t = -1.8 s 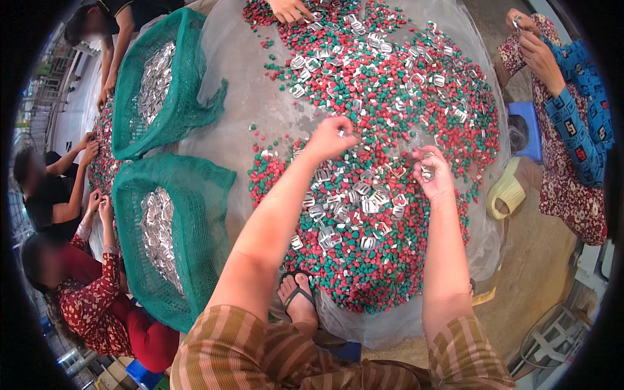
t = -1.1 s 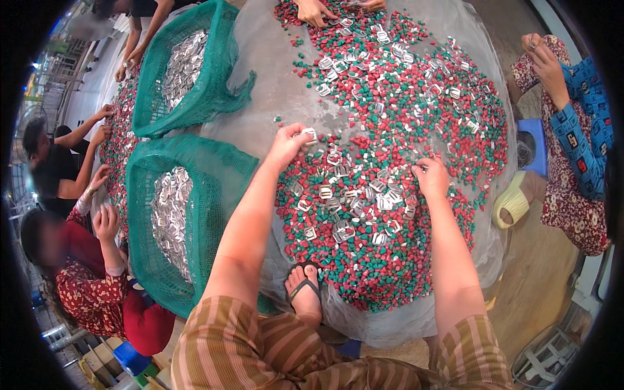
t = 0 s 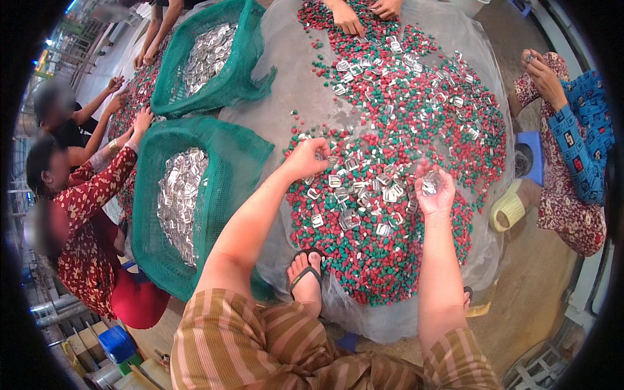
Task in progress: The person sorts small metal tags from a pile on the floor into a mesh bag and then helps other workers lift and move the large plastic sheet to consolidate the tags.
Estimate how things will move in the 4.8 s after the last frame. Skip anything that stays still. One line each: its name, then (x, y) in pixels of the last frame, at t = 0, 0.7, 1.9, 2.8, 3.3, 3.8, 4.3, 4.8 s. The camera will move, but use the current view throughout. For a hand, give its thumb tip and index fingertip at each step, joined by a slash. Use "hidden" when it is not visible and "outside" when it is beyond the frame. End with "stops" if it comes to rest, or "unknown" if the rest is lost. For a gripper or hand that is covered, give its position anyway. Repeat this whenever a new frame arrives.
handful of silver metal tags: (430, 183) (379, 194) (312, 228) hidden hidden hidden hidden hidden
handful of silver metal tags: hidden hidden hidden hidden (379, 212) (349, 222) (385, 215) (358, 214)
handful of silver metal tags: hidden hidden hidden hidden hidden hidden (307, 178) (325, 174)
left hand: (326, 163)/(325, 155) (323, 188)/(327, 183) (302, 203)/(330, 207) (303, 210)/(299, 203) (308, 217)/(308, 203) (307, 209)/(314, 200) (308, 183)/(303, 176) (337, 188)/(327, 175)
right hand: (441, 169)/(436, 164) (363, 200)/(377, 195) (301, 234)/(303, 221) (358, 210)/(366, 207) (378, 216)/(381, 202) (346, 227)/(350, 220) (385, 204)/(388, 205) (357, 222)/(362, 215)

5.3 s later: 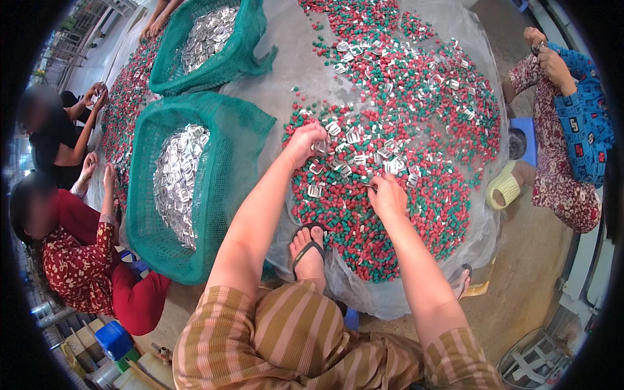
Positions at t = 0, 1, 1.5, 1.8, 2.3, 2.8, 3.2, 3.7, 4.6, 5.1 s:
handful of silver metal tags: (373, 186) (377, 184) (424, 199) (413, 180) (421, 205) (392, 203) (413, 203) (407, 194) (404, 163) (414, 191)
handful of silver metal tags: (319, 146) (328, 160) (318, 156) (338, 167) (315, 152) (326, 162) (306, 162) (295, 166) (300, 144) (279, 153)
left hand: (323, 134)/(325, 134) (333, 165)/(325, 157) (326, 165)/(327, 158) (342, 176)/(337, 165) (326, 162)/(327, 159) (336, 170)/(335, 166) (308, 168)/(301, 162) (313, 174)/(296, 170) (302, 152)/(299, 141) (284, 156)/(278, 147)
right hand: (372, 191)/(375, 185) (374, 186)/(381, 182) (426, 187)/(428, 187) (407, 184)/(419, 178) (418, 188)/(419, 185) (386, 208)/(392, 203) (411, 192)/(411, 189) (398, 197)/(406, 194) (394, 166)/(406, 155) (415, 176)/(417, 176)

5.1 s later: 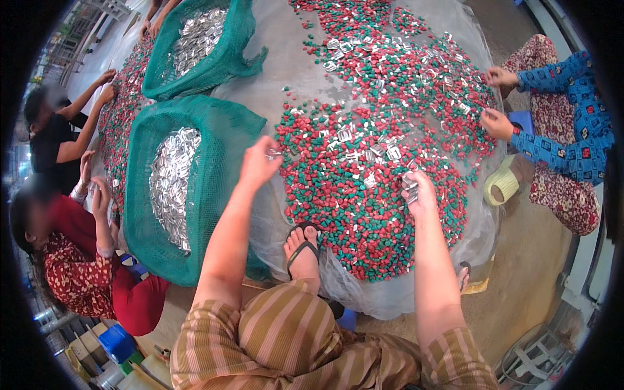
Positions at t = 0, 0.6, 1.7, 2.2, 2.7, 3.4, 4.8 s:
handful of silver metal tags: (410, 190) (357, 193) hidden hidden hidden hidden hidden
handful of silver metal tags: (273, 153) (332, 195) hidden hidden hidden hidden hidden
handful of silver metal tags: hidden hidden hidden hidden (373, 185) (372, 146) (347, 150)
handful of silver metal tags: hidden hidden hidden hidden (403, 184) (403, 169) (380, 171)
left hand: (278, 156)/(272, 147) (331, 163)/(355, 179) (361, 157)/(361, 138) (377, 155)/(382, 135) (372, 197)/(376, 187) (378, 150)/(375, 147) (351, 160)/(353, 153)
right hand: (410, 175)/(413, 175) (343, 180)/(350, 179) (413, 173)/(421, 178) (399, 153)/(408, 142) (394, 189)/(401, 187) (396, 171)/(400, 163) (378, 174)/(385, 167)

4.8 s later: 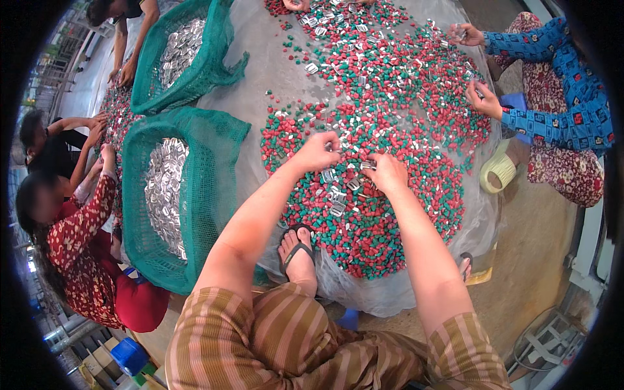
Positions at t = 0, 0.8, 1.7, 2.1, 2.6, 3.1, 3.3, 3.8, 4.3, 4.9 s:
handful of silver metal tags: (331, 147) (331, 188) (178, 150) hidden hidden hidden hidden hidden hidden hidden
handful of silver metal tags: (369, 166) (355, 183) (372, 191) (402, 188) (389, 185) (395, 181) (392, 183) (341, 194) (201, 154) hidden
left hand: (336, 157)/(339, 150) (334, 198)/(338, 183) (186, 146)/(173, 132) (336, 212)/(336, 200) (336, 197)/(332, 183) (333, 205)/(337, 191) (333, 205)/(335, 191) (338, 174)/(358, 179) (185, 135)/(195, 136) (356, 208)/(368, 194)
right hand: (367, 169)/(373, 161) (354, 186)/(355, 177) (363, 199)/(369, 191) (405, 182)/(405, 171) (413, 170)/(388, 162) (382, 179)/(385, 178) (379, 178)/(383, 178) (331, 192)/(339, 179) (397, 181)/(405, 177) (389, 192)/(395, 188)

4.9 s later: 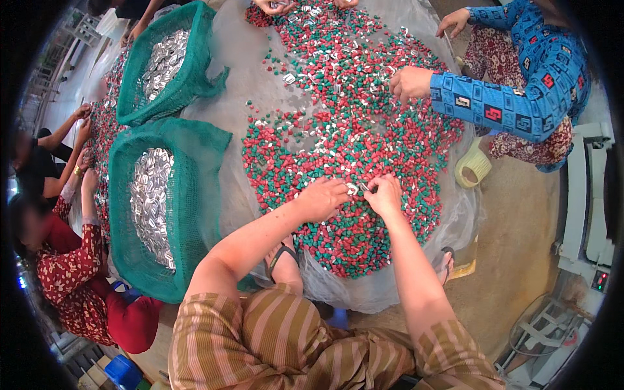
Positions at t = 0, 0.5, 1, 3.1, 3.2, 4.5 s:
handful of silver metal tags: hidden (343, 188) (317, 187) (172, 146) (162, 149) hidden
left hand: (336, 209)/(346, 195) (339, 200)/(340, 184) (317, 197)/(326, 182) (189, 138)/(186, 140) (180, 141)/(174, 141) (300, 166)/(299, 147)
right hand: (367, 193)/(373, 189) (356, 188)/(359, 184) (350, 192)/(352, 188) (403, 179)/(408, 173) (407, 181)/(412, 175) (406, 187)/(413, 180)

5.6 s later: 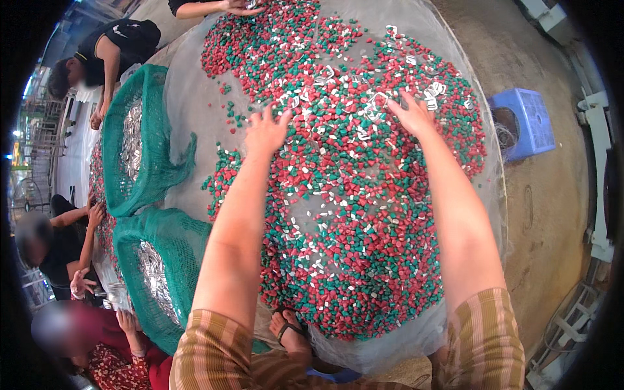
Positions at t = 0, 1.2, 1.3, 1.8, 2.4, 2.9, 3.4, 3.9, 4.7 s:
left hand: (286, 115)/(264, 106) (367, 153)/(361, 139) (362, 180)/(355, 165) (321, 271)/(327, 254) (272, 253)/(268, 242) (264, 249)/(259, 244) (278, 262)/(273, 255) (235, 261)/(234, 264) (266, 270)/(263, 265)
right hand: (388, 104)/(401, 93) (372, 159)/(379, 145) (366, 180)/(374, 165) (334, 266)/(331, 252) (333, 256)/(336, 243) (331, 251)/(335, 248) (318, 275)/(319, 266) (334, 264)/(338, 265) (313, 278)/(314, 262)

